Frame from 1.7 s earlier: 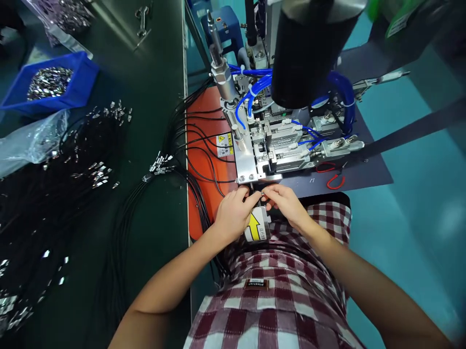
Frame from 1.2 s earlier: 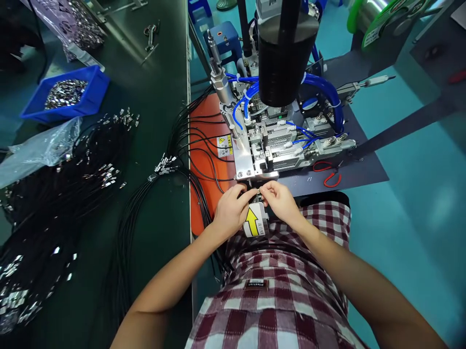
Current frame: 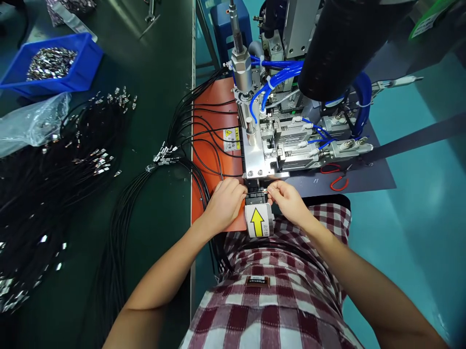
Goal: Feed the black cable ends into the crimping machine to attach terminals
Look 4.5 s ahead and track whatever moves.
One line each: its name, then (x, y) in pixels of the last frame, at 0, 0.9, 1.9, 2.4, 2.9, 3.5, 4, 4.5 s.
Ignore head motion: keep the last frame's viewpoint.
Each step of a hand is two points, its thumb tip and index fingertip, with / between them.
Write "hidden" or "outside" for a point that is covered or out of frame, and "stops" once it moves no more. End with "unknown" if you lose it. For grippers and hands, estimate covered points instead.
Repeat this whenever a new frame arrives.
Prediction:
left hand: (245, 193)/(247, 195) (246, 195)/(251, 193) (253, 201)/(263, 192) (250, 202)/(263, 192) (250, 201)/(262, 193) (250, 196)/(256, 193) (249, 194)/(257, 193) (255, 199)/(262, 192)

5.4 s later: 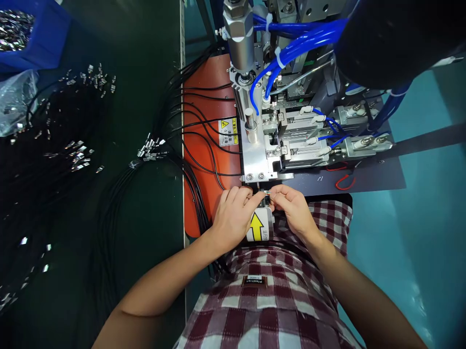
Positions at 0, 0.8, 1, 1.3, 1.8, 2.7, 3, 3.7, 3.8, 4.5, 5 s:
black cable with metal plug: (214, 165) (215, 165) (215, 165) (214, 165) (213, 163) (214, 163) (215, 166) (215, 163) (215, 161) (214, 155) (214, 155)
black cable with metal plug: hidden hidden hidden hidden hidden hidden hidden hidden hidden (188, 191) (189, 211)
left hand: (253, 204)/(263, 194) (251, 204)/(264, 194) (252, 205)/(264, 194) (251, 205)/(264, 194) (250, 203)/(264, 193) (228, 207)/(243, 194) (238, 215)/(239, 194) (236, 215)/(240, 194) (235, 215)/(238, 194) (207, 234)/(213, 241) (217, 218)/(223, 218)
right hand: (268, 193)/(269, 196) (267, 187)/(270, 195) (276, 186)/(272, 187) (269, 190)/(270, 194) (268, 188)/(273, 198) (267, 188)/(271, 196) (266, 187)/(271, 195) (299, 207)/(300, 211) (301, 210)/(302, 214) (311, 215)/(312, 221) (281, 239)/(279, 213)

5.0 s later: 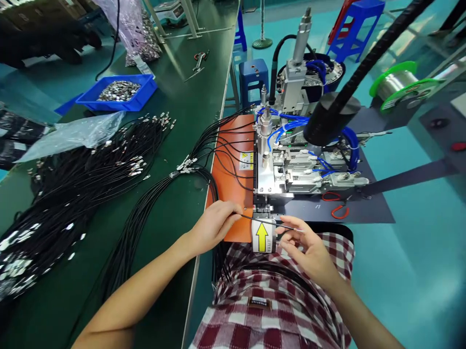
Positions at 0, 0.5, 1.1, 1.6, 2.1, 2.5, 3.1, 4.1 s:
black cable with metal plug: (217, 208) (227, 224) (230, 221) (224, 224) (225, 224) (225, 223) stops
left hand: (237, 216)/(240, 217) (274, 232)/(282, 225) (277, 225)/(283, 215) (275, 225)/(284, 216) (273, 225)/(275, 220) (276, 220)/(272, 228) (278, 219)/(269, 230) (278, 223)/(271, 233)
right hand: (283, 239)/(282, 221) (283, 229)/(280, 225) (291, 221)/(284, 225) (282, 223)/(279, 228) (277, 228)/(276, 234) (274, 231)/(275, 238) (280, 223)/(279, 227) (278, 226)/(279, 232)

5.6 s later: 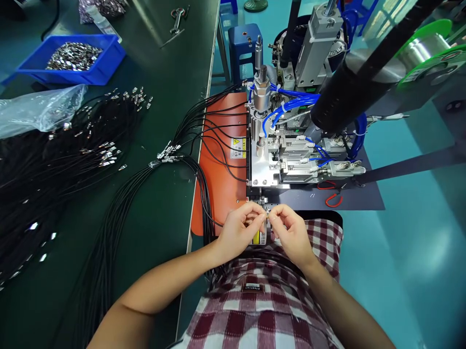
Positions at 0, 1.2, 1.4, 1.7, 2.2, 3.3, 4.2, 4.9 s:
black cable with metal plug: (214, 221) (196, 209) stops
left hand: (267, 217)/(266, 220) (253, 204)/(259, 199) stops
right hand: (270, 214)/(272, 222) (270, 198)/(271, 204) (269, 198)/(271, 203) (270, 198)/(271, 203) (271, 198)/(270, 202) (270, 200)/(270, 205) (271, 199)/(270, 201) (267, 198)/(266, 199)

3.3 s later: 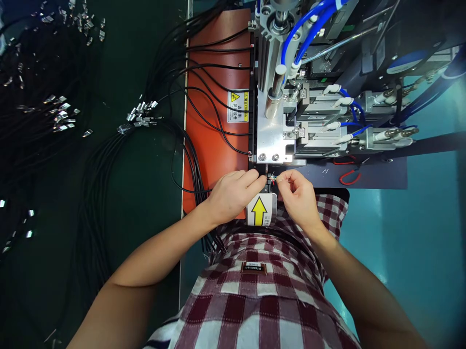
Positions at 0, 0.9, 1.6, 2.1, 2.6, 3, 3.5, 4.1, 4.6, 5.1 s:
left hand: (260, 184)/(263, 179) (259, 184)/(261, 181) (260, 184)/(262, 180) (259, 183)/(263, 180) (260, 184)/(262, 180) (259, 183)/(262, 181) (261, 184)/(263, 181) (259, 187)/(264, 179) (260, 190)/(268, 179) (240, 199)/(250, 180)

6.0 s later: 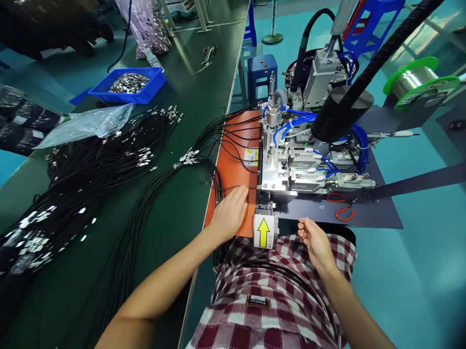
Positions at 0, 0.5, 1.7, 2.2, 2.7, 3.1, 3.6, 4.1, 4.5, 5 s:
black cable with metal plug: (226, 190) (237, 176) stops
black cable with metal plug: hidden (219, 189) (229, 195) stops
left hand: (246, 201)/(251, 188) (226, 222)/(226, 229) (270, 217)/(281, 212) (267, 217)/(280, 210) (269, 219)/(282, 203) (268, 219)/(277, 204) (276, 210)/(275, 216) (274, 212)/(271, 219) (275, 220)/(272, 224) (274, 213)/(270, 218)
right hand: (304, 216)/(300, 220) (312, 224)/(309, 228) (286, 214)/(282, 217) (281, 217)/(280, 220) (280, 215)/(278, 219) (275, 216)/(276, 219) (277, 218)/(277, 221) (275, 218)/(276, 220) (276, 217)/(276, 223) (278, 212)/(275, 214)

